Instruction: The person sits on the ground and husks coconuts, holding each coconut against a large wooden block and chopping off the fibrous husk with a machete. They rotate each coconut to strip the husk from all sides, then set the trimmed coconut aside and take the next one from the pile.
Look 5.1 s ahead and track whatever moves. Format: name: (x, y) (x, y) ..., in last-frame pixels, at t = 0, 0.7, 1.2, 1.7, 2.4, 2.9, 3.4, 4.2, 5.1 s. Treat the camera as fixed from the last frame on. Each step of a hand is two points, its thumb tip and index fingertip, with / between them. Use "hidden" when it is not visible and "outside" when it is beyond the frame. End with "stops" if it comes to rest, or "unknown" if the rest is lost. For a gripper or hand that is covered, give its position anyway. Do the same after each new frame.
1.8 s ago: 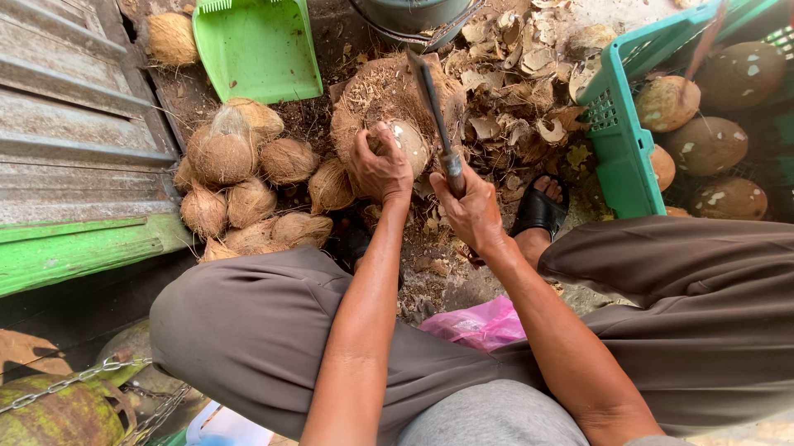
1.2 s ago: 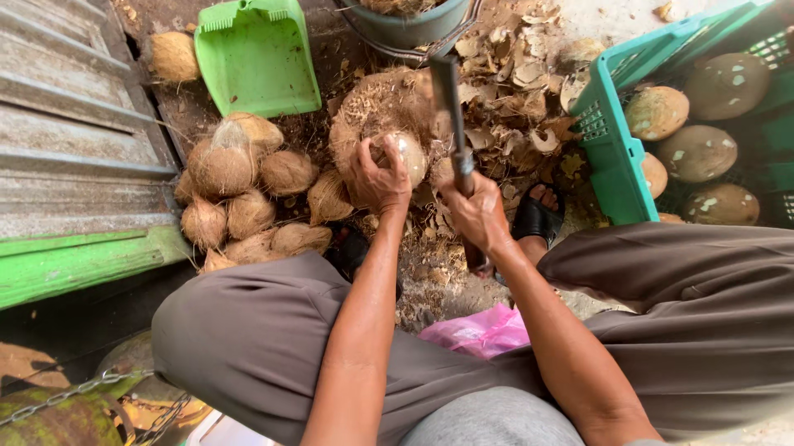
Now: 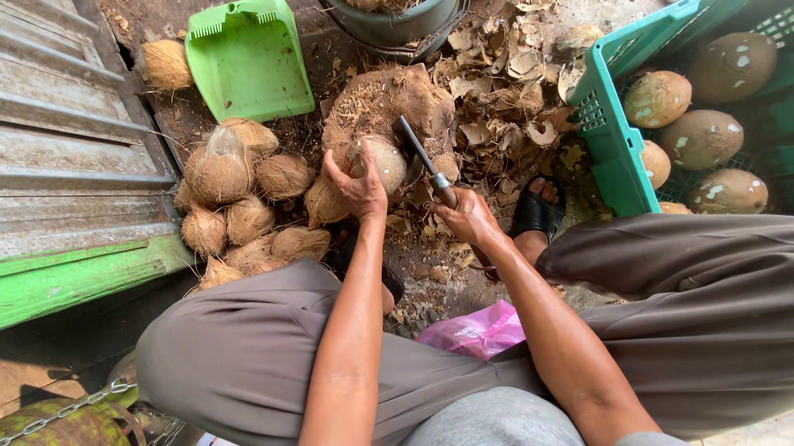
machete with wooden handle: (438, 181) (437, 167) (445, 164) (441, 171) (439, 171) (438, 177) (445, 177) (446, 169) (445, 187)
smooth brown coconut: (377, 165) (383, 161) (392, 162) stops
left hand: (365, 144)/(329, 149) (362, 137)/(367, 148) (379, 139)/(377, 140) (383, 138)/(379, 144) (383, 140)/(379, 141) (381, 142)/(376, 138) stops
right hand: (431, 205)/(447, 214) (428, 189)/(441, 202) (434, 184)/(444, 202) (433, 188)/(442, 205) (432, 200)/(446, 216) (432, 198)/(448, 214) (432, 190)/(448, 207) (440, 196)/(456, 205) (436, 201)/(450, 213)

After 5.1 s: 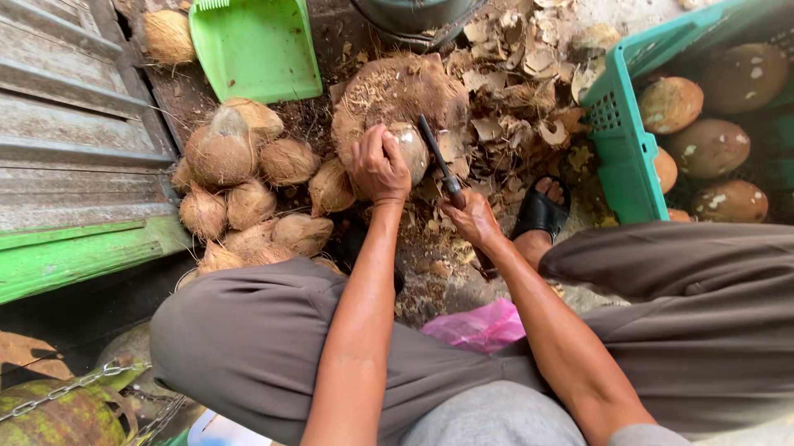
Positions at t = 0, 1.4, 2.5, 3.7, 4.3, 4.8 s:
machete with wooden handle: (450, 183) (458, 159) (450, 177) (426, 172) stops
smooth brown coconut: (399, 152) (384, 154) (396, 154) (661, 128) (683, 153) (664, 89)
left hand: (384, 133)/(384, 128) (377, 127)/(358, 131) (394, 130)/(362, 112) (654, 100)/(607, 103) (634, 101)/(670, 121) (600, 95)/(602, 127)
right hand: (441, 197)/(454, 209) (447, 182)/(461, 199) (448, 196)/(459, 210) (412, 194)/(426, 202) stops

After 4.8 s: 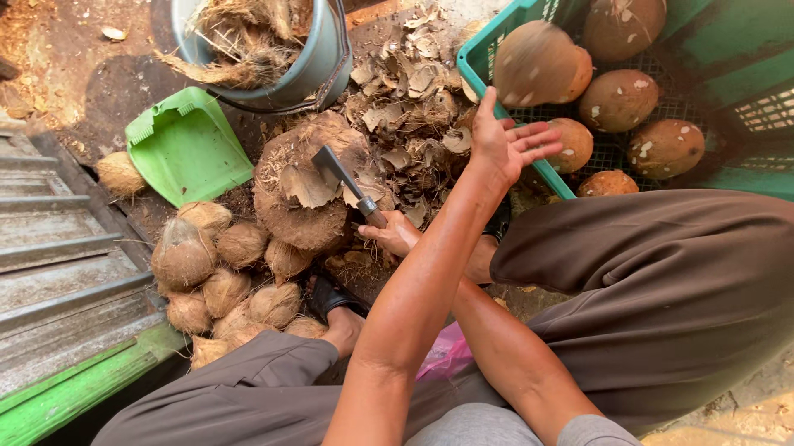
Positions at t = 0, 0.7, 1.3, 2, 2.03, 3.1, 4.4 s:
machete with wooden handle: (366, 206) (363, 184) (454, 136) (351, 214) (355, 213) (391, 140) (374, 193)
smooth brown coconut: (535, 63) (524, 83) stops
large hairy coconut: (184, 258) (184, 258) (184, 258) (201, 244) (202, 242) (266, 175) (326, 184)
left hand: (487, 85)/(514, 107) (47, 248)/(101, 234) outside (218, 248)/(152, 255) (221, 248)/(154, 252) (299, 189)/(237, 162) (292, 176)/(300, 188)
right hand: (359, 232)/(377, 236) (356, 210)/(375, 216) (436, 158)/(446, 163) (356, 236)/(376, 239) (363, 231)/(381, 234) (386, 172)/(402, 172) (356, 205)/(373, 217)

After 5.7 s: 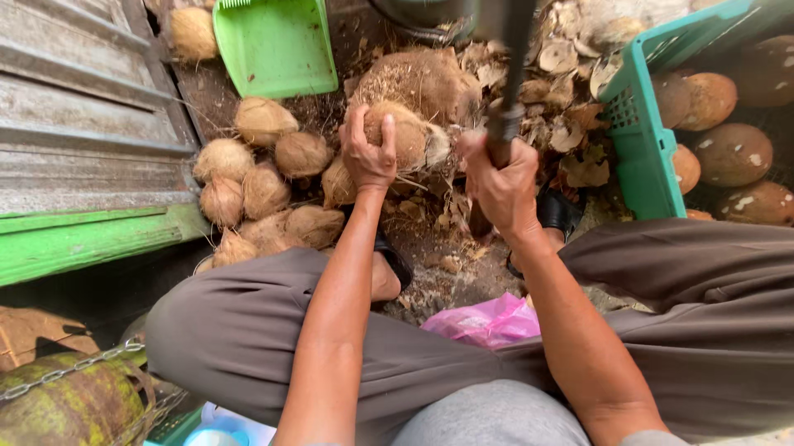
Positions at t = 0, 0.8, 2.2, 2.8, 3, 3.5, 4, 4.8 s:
machete with wooden handle: (504, 124) (450, 172) (462, 157) (502, 133) (495, 142) (505, 145) stops
large hairy coconut: (397, 138) (392, 136) (389, 136) (382, 140) (386, 139) (386, 135) (395, 121) (386, 124)
left hand: (385, 118)/(370, 111) (410, 124)/(373, 100) (379, 108)/(362, 113) (364, 119)/(360, 114) (373, 120)/(366, 115) (373, 107)/(361, 102) (419, 117)/(394, 91) (386, 93)/(364, 94)
right hand: (474, 155)/(467, 171) (436, 193)/(449, 208) (435, 179)/(446, 192) (489, 155)/(505, 157) (465, 156)/(490, 109) (439, 135)/(428, 133) (433, 152)/(431, 157) (500, 139)/(501, 111)

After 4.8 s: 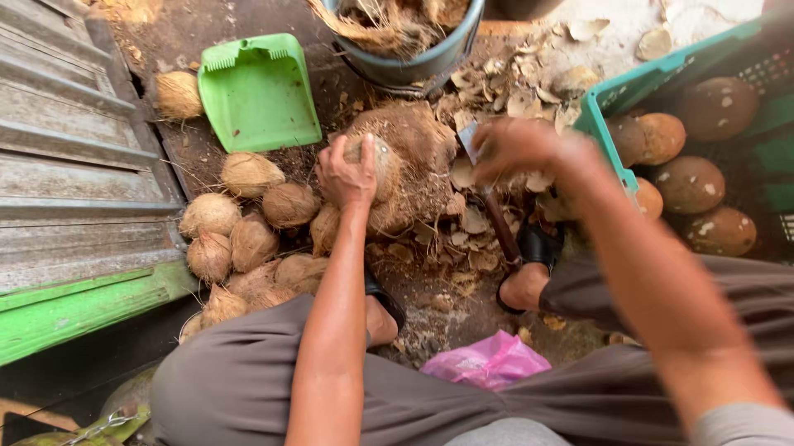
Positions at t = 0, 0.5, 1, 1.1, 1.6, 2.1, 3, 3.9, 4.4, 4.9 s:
machete with wooden handle: (484, 186) (484, 186) (481, 188) (480, 184) (483, 123) (445, 199) (439, 167) (433, 163) (428, 162) (425, 166)
large hairy coconut: (370, 168) (369, 170) (373, 174) (379, 181) (375, 184) (378, 185) (374, 190) (380, 188) stops
left hand: (368, 140)/(347, 142) (403, 164)/(348, 124) (378, 151)/(342, 149) (367, 153)/(340, 157) (363, 152)/(342, 157) (359, 155)/(351, 163) (357, 161)/(352, 168) (366, 160)/(358, 168) stops
right hand: (479, 180)/(478, 153) (489, 154)/(500, 159) (481, 214)/(489, 189) (483, 210)/(490, 188) (471, 148)/(478, 144) (438, 219)/(448, 229) (445, 193)/(457, 181) (435, 191)/(436, 203) (449, 166)/(451, 167) (448, 209)/(454, 173)

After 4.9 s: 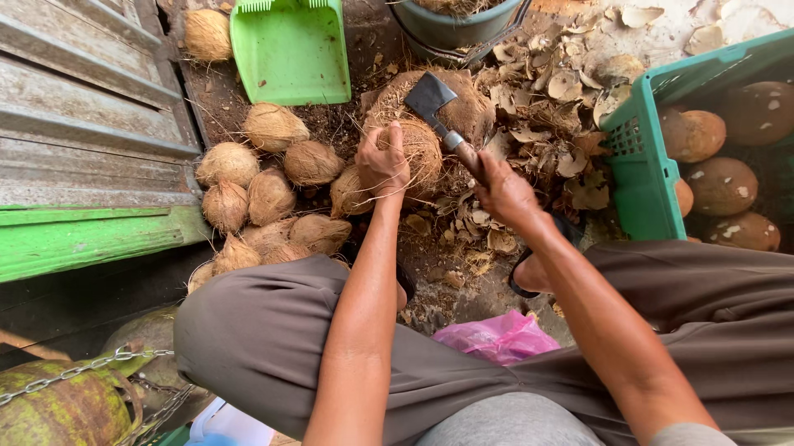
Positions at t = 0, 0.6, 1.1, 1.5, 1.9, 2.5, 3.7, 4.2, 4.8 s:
machete with wooden handle: (453, 141) (522, 94) (510, 155) (493, 168) (475, 175) (461, 174) (454, 184) (467, 185) (474, 171)
left hand: (394, 123)/(386, 135) (385, 117)/(384, 127) (379, 125)/(382, 132) (381, 122)/(380, 134) (379, 120)/(377, 125) (383, 122)/(381, 132) (378, 111)/(381, 145) (377, 113)/(382, 137) (404, 124)/(369, 119)
right hand: (470, 187)/(481, 152) (509, 147)/(514, 144) (491, 197)/(489, 199) (476, 204)/(479, 211) (462, 204)/(470, 214) (455, 205)/(465, 214) (452, 205)/(462, 215) (456, 207)/(468, 220) (466, 198)/(479, 205)

